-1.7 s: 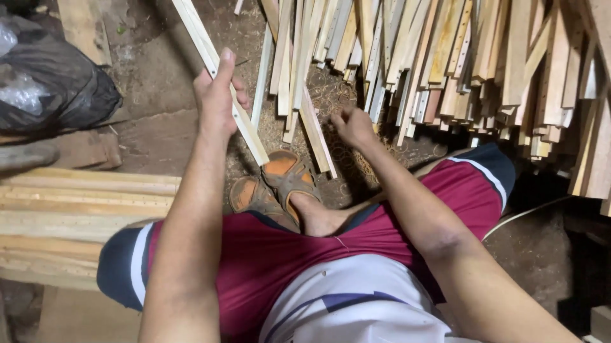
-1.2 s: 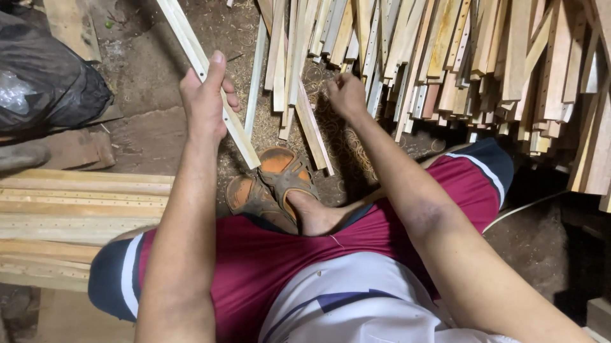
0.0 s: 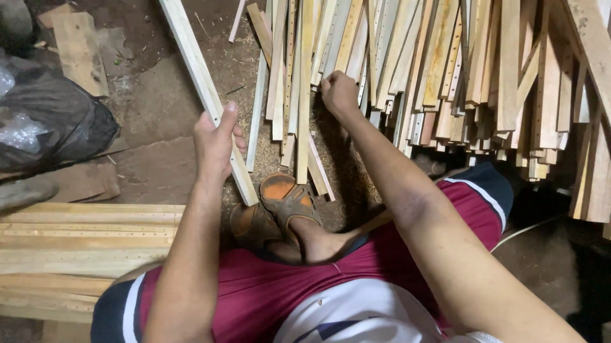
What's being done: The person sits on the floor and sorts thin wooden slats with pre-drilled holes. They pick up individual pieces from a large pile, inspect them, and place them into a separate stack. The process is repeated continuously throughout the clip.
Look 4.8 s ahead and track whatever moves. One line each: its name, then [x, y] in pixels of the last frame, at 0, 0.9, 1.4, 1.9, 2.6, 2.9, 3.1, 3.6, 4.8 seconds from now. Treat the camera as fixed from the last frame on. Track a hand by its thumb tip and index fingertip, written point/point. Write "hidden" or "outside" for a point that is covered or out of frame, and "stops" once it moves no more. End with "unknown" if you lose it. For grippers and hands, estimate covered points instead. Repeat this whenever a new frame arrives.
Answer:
bundle of drilled wooden slats: [202, 86] [197, 57] [227, 65] [220, 80] [219, 79] [220, 81] [224, 81] [234, 85] [235, 87]
yellowish drilled wooden slat: hidden [327, 0] [281, 51] [227, 75] [226, 76] [227, 78] [231, 78] [240, 82] [243, 86]
pale plain wooden slat: hidden hidden hidden hidden [360, 25] [359, 28] [370, 21] [356, 31] [339, 44]
left hand: [231, 104]/[229, 113] [234, 108]/[235, 118] [260, 98]/[254, 102] [252, 101]/[244, 99] [252, 106]/[245, 106] [251, 107]/[245, 108] [254, 107]/[247, 108] [259, 109]/[253, 110] [261, 112]/[254, 113]
right hand: [323, 83]/[323, 87] [316, 51]/[324, 54] [305, 136]/[307, 124] [312, 134]/[310, 131] [342, 82]/[349, 88] [349, 77]/[355, 70] [364, 73]/[354, 64] [335, 95]/[342, 96] [391, 89]/[382, 91]

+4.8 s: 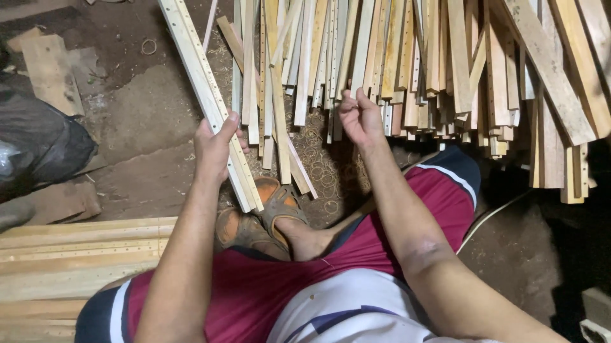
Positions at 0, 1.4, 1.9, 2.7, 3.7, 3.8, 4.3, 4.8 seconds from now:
bundle of drilled wooden slats: [208, 92] [209, 106] [202, 106] [203, 100] [208, 109] [213, 108] [219, 117] [216, 112]
yellowish drilled wooden slat: [216, 91] [216, 104] [209, 103] [209, 98] [213, 106] [216, 106] hidden hidden
whitish wooden slat: [364, 38] [288, 61] [288, 61] [288, 61] hidden hidden hidden hidden
tan drilled wooden slat: hidden hidden [311, 52] [310, 45] [223, 101] [226, 104] [227, 114] hidden
left hand: [235, 114]/[229, 116] [232, 115]/[224, 118] [228, 118]/[221, 119] [229, 122]/[223, 124] [232, 122]/[228, 124] [236, 125]/[234, 128] [231, 125]/[242, 133] [249, 134]/[227, 131]
right hand: [359, 86]/[352, 89] [300, 134]/[304, 135] [304, 95]/[301, 105] [291, 114]/[299, 120] [261, 200]/[260, 190] [263, 209]/[265, 201] [264, 215]/[258, 198] [251, 199]/[263, 169]

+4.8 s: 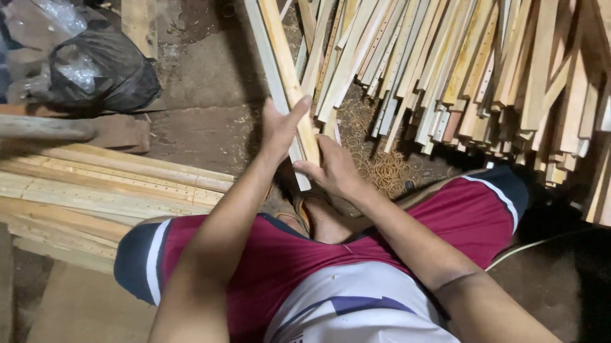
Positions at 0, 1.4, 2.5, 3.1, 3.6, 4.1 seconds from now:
bundle of drilled wooden slats: [281, 76] [265, 58] [255, 70] [265, 77] [233, 85] [155, 125]
white drilled wooden slat: hidden hidden [386, 31] [338, 52] [244, 79] hidden
left hand: [306, 103]/[284, 98] [296, 70]/[291, 66] [286, 90]/[279, 89] [290, 88]/[286, 86] [270, 97]/[267, 94] [160, 102]/[168, 111]
right hand: [291, 166]/[307, 142] [357, 104]/[365, 107] [364, 78]/[371, 83] [333, 151]/[332, 153] [303, 195]/[310, 180] [269, 213]/[273, 161]

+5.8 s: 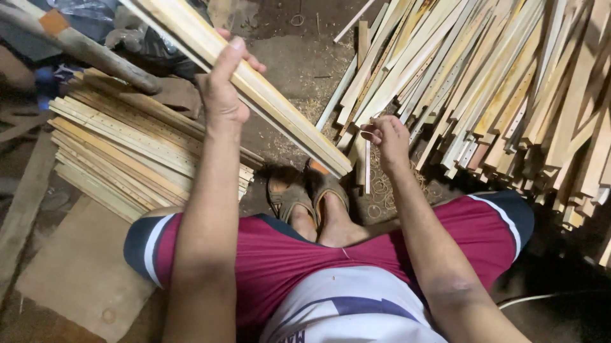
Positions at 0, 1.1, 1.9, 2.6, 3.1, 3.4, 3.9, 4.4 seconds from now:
bundle of drilled wooden slats: [237, 81] [266, 86] [315, 111] [320, 131] [283, 79] [246, 66] [277, 126] [305, 119]
rubber band: [368, 135] [339, 137] [349, 102] [361, 80] outside [200, 16] hidden hidden
left hand: [242, 45]/[230, 36] [284, 53]/[273, 49] [343, 119]/[329, 109] [345, 151]/[337, 135] [301, 13]/[293, 16] [250, 25]/[154, 15] [319, 125]/[316, 98] [340, 120]/[326, 106]
right hand: [379, 124]/[375, 125] [336, 142]/[334, 143] [352, 95]/[355, 97] [424, 56]/[391, 51] [326, 125]/[324, 86] [342, 164]/[345, 121] [396, 101]/[398, 123] [375, 175]/[373, 173]

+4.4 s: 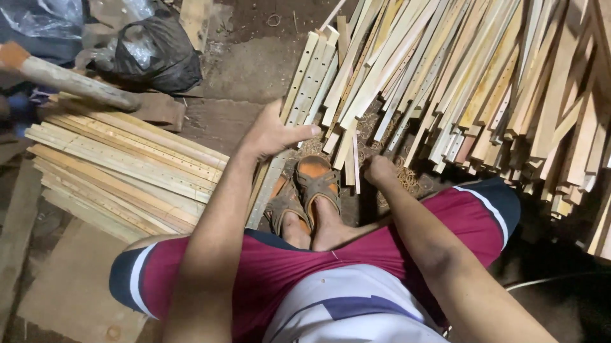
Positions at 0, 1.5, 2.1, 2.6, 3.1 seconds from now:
bundle of drilled wooden slats: [284, 133] [309, 110] [208, 90] [199, 140] [140, 178]
rubber band: hidden [325, 92] [120, 39] [124, 108] hidden
left hand: [319, 132]/[305, 117] [338, 128]/[323, 90] [139, 32]/[178, 56] [72, 94]/[106, 77] [123, 163]/[129, 187]
right hand: [368, 173]/[365, 171] [363, 93]/[355, 93] [378, 121]/[337, 116] [336, 207]/[330, 200] [261, 226]/[255, 217]

